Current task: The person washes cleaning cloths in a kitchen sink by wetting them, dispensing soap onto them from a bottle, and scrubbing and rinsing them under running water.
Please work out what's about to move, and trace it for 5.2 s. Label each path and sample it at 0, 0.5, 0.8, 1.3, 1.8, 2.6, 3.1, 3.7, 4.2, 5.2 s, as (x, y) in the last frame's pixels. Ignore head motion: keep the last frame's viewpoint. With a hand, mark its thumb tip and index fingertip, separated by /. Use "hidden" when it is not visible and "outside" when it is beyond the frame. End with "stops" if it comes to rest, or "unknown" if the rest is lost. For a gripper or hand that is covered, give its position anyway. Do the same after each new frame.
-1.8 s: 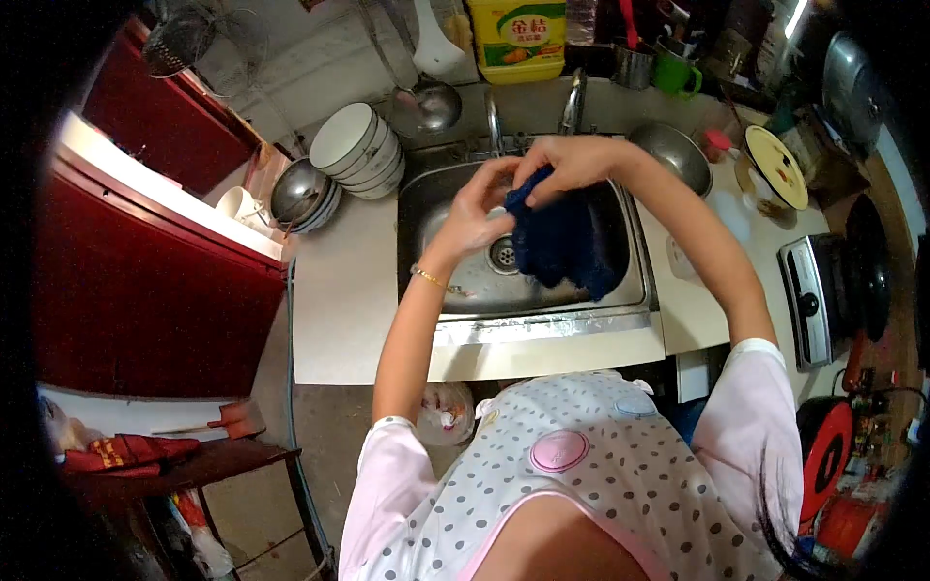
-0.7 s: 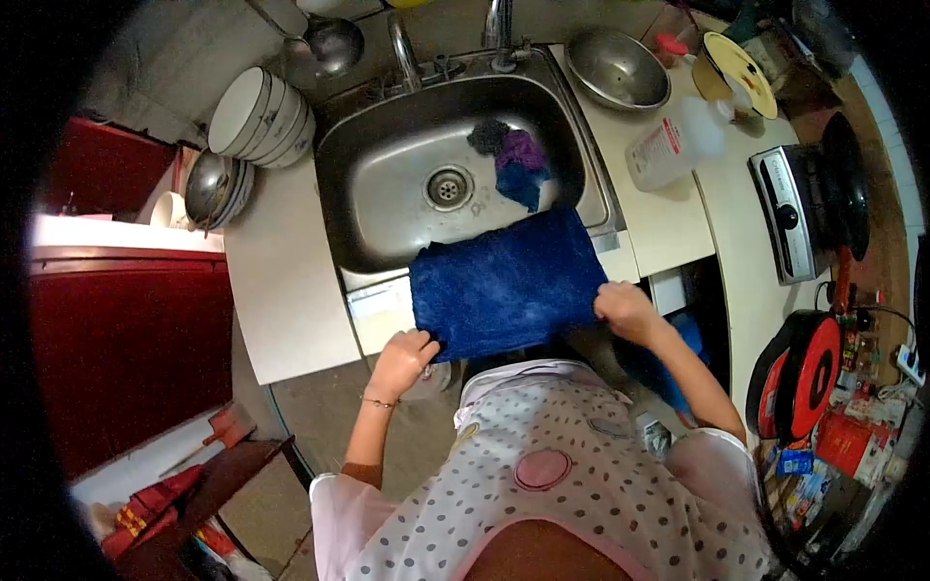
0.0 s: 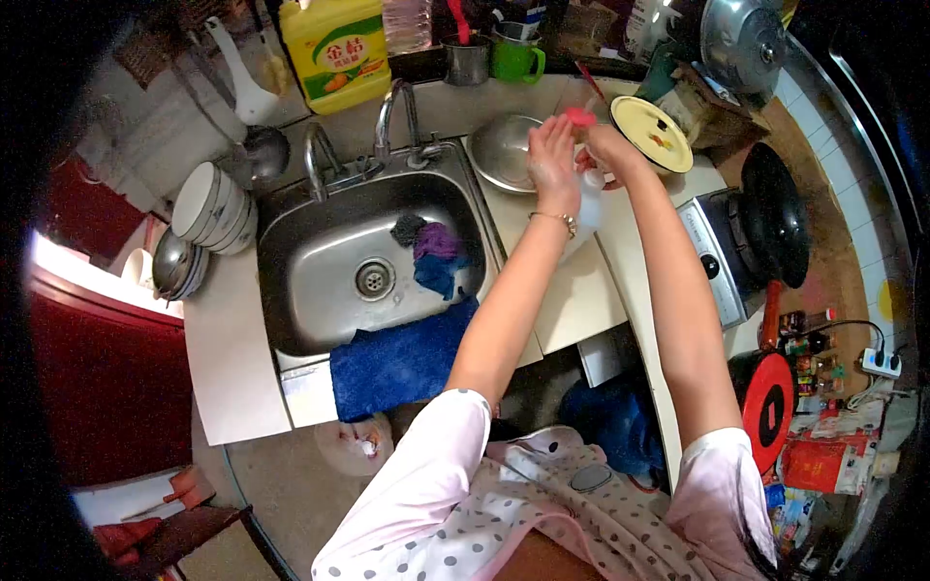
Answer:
large dark blue cloth: (398, 363) (398, 363) (398, 363) (398, 363) (398, 363) (404, 362) (411, 360) (408, 364) (397, 367) (347, 310)
left hand: (532, 130)/(551, 118) (538, 133)/(562, 118) (543, 133)/(566, 118) (546, 132)/(567, 118) (546, 133)/(571, 120) (494, 336)/(478, 312) (417, 351)/(400, 327) (377, 359)/(363, 336) (390, 404)/(382, 367) (222, 313)/(221, 302)
right hand: (578, 141)/(576, 156) (580, 148)/(584, 155) (589, 152)/(593, 154) (585, 128)/(578, 145) (571, 137)/(566, 149) (545, 349)/(540, 344) (433, 345)/(440, 313) (422, 335)/(431, 305) (431, 368)/(425, 342) (439, 240)/(442, 224)

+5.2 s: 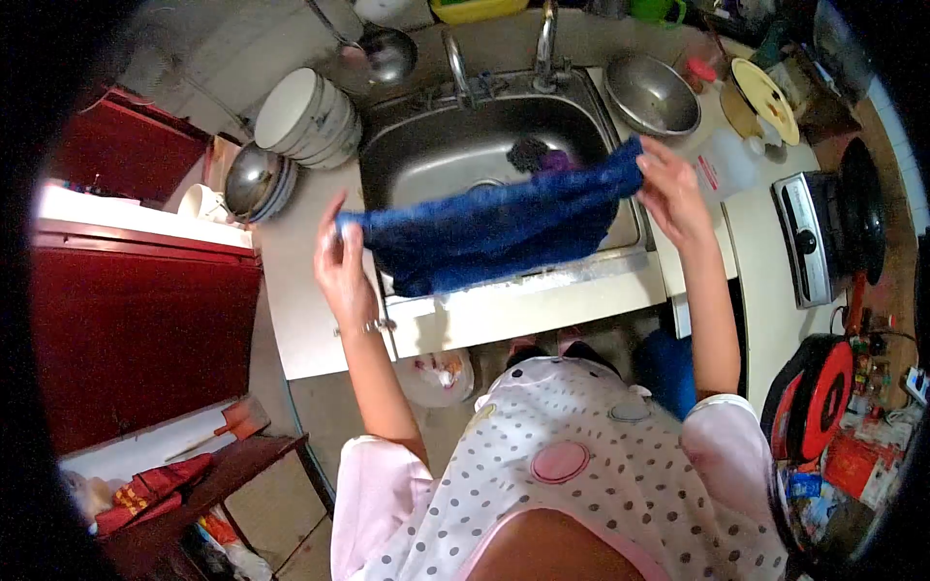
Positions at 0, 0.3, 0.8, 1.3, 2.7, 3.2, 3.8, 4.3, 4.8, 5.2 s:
large dark blue cloth: (497, 228) (474, 182) (511, 142) (502, 164) (454, 142) (467, 156) (470, 204) (488, 177) (494, 161) (466, 139)
left hand: (358, 222)/(352, 209) (356, 179)/(350, 165) (476, 132)/(483, 130) (486, 140)/(481, 159) (451, 163)/(453, 144) (449, 149)/(454, 149) (440, 188)/(454, 187) (465, 158)/(464, 163) (492, 129)/(482, 125) (445, 120)/(446, 123)
right hand: (639, 165)/(631, 150) (595, 176)/(597, 163) (496, 166)/(483, 147) (497, 122)/(494, 140) (446, 146)/(448, 116) (460, 140)/(467, 142) (494, 101)/(494, 80) (497, 114)/(488, 101) (480, 112)/(471, 121) (457, 123)/(454, 119)

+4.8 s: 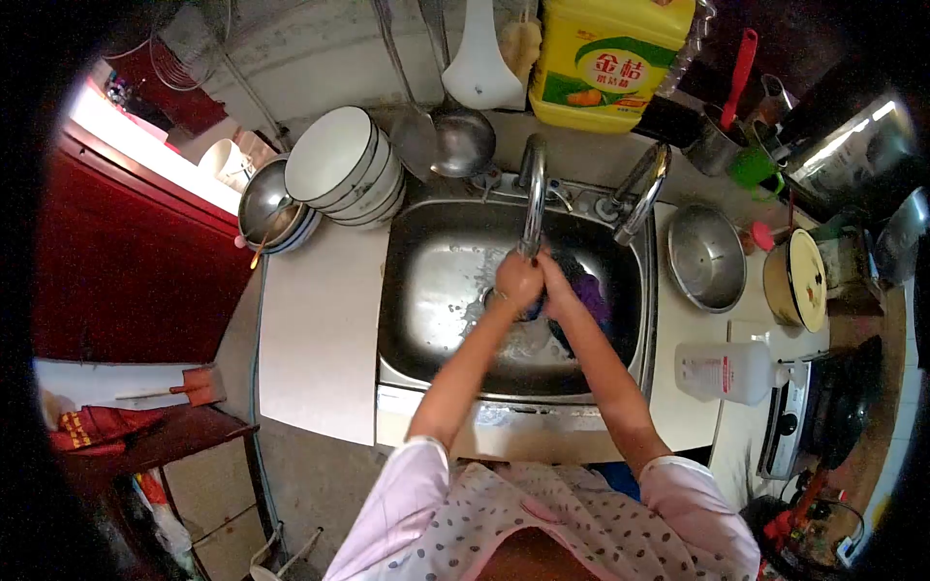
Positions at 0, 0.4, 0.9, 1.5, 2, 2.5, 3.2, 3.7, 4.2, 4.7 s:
large dark blue cloth: (532, 302) (512, 274) (507, 240) (519, 297) (512, 269) (513, 296) (524, 334) (505, 287) (510, 332) (495, 318)
left hand: (542, 264)/(533, 250) (498, 241)/(497, 235) (493, 248)/(508, 243) (490, 255)/(507, 255) (503, 264)/(498, 252) (486, 268)/(485, 252) (532, 287)/(531, 277) (475, 234)/(473, 224) (523, 257)/(525, 254) (507, 244)/(504, 228)
right hand: (537, 245)/(524, 246) (511, 258)/(508, 244) (524, 236)/(514, 237) (518, 262)/(532, 243) (529, 275)/(527, 258) (538, 271)/(541, 248) (533, 274)/(532, 243) (563, 275)/(567, 263) (537, 249)/(529, 244) (505, 263)/(504, 264)

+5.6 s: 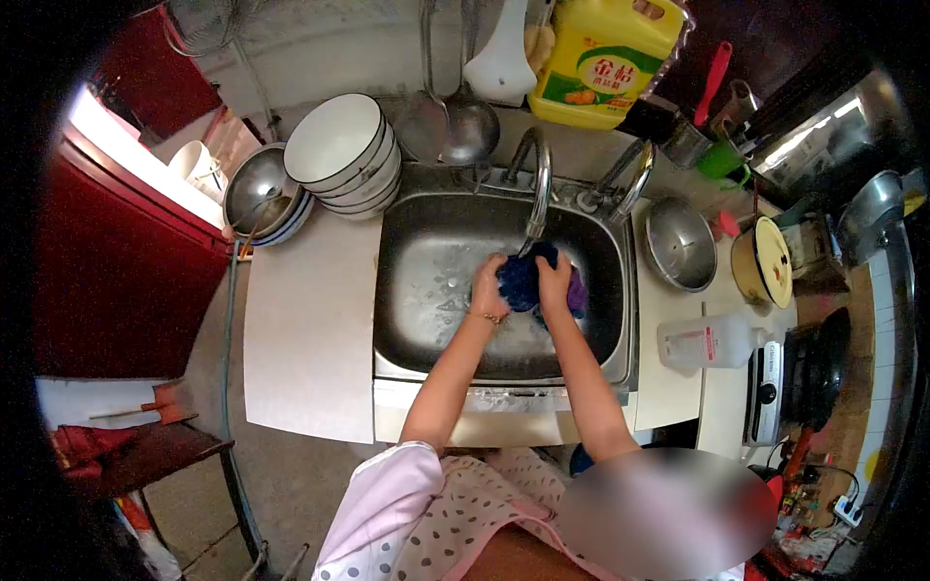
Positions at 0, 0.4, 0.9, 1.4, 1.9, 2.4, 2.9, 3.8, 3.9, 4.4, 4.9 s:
large dark blue cloth: (523, 279) (511, 278) (507, 292) (467, 296) (467, 296) (467, 296) (467, 296) (440, 306) (447, 303) (476, 306) (475, 301)
purple cloth: (575, 292) (575, 292) (575, 292) (537, 279) (505, 259) (513, 273) (530, 258) (506, 311) (505, 309) (497, 302) (504, 315)
small teal-blue cloth: (557, 316) (557, 316) (557, 316) (557, 316) (557, 316) (557, 316) (557, 316) (548, 311) (544, 312) (531, 327) (539, 307)
left hand: (505, 256)/(512, 256) (512, 262)/(500, 252) (490, 258)/(488, 268) (511, 276)/(509, 282) (497, 253)/(500, 253) (496, 260)/(509, 256) (503, 240)/(501, 249) (482, 312)/(459, 288) (498, 312)/(469, 291) (493, 298)/(486, 299) (495, 296)/(483, 294)
right hand: (535, 254)/(534, 248) (508, 252)/(498, 255) (492, 266)/(495, 275) (535, 289)/(542, 272) (521, 250)/(501, 256) (521, 254)/(509, 271) (539, 263)/(540, 265) (539, 312)/(561, 284) (534, 316)/(552, 291) (496, 305)/(501, 292) (501, 291)/(512, 281)

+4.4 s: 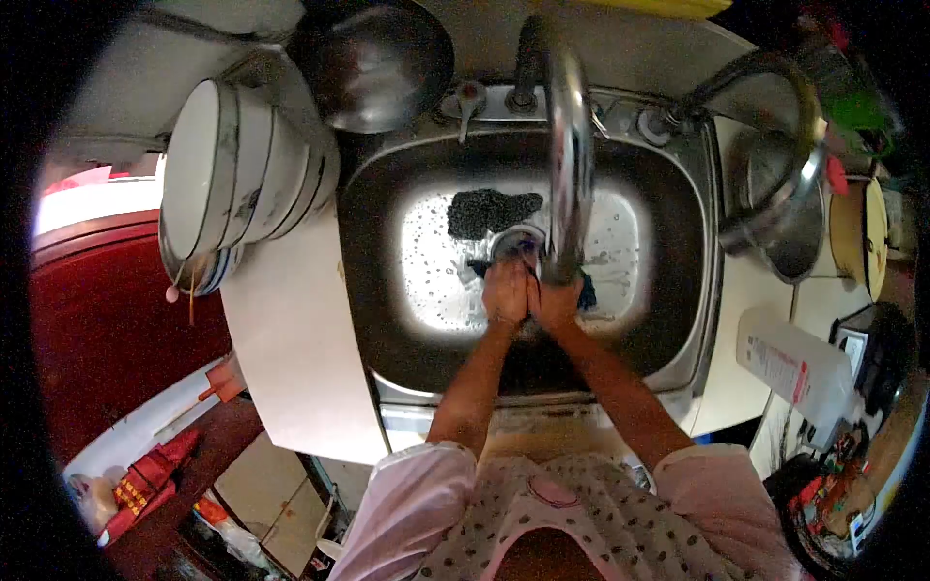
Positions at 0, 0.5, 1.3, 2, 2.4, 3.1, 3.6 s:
large dark blue cloth: (501, 279) (499, 273) (506, 278) (513, 297) (500, 270) (516, 273) (489, 270)
purple cloth: (527, 276) (539, 296) (550, 298) (540, 295) (535, 290) (525, 282) (548, 262)
small teal-blue cloth: (578, 290) (588, 268) (524, 266) (518, 257) stops
left hand: (523, 269)/(515, 266) (526, 266)/(510, 260) (517, 269)/(510, 262) (510, 255)/(496, 251) (511, 260)/(495, 255) (508, 233)/(495, 233) (531, 265)/(504, 241)
right hand: (528, 280)/(533, 259) (532, 261)/(548, 243) (526, 275)/(537, 261) (534, 251)/(556, 238) (530, 258)/(547, 246) (525, 234)/(529, 226) (539, 276)/(555, 255)

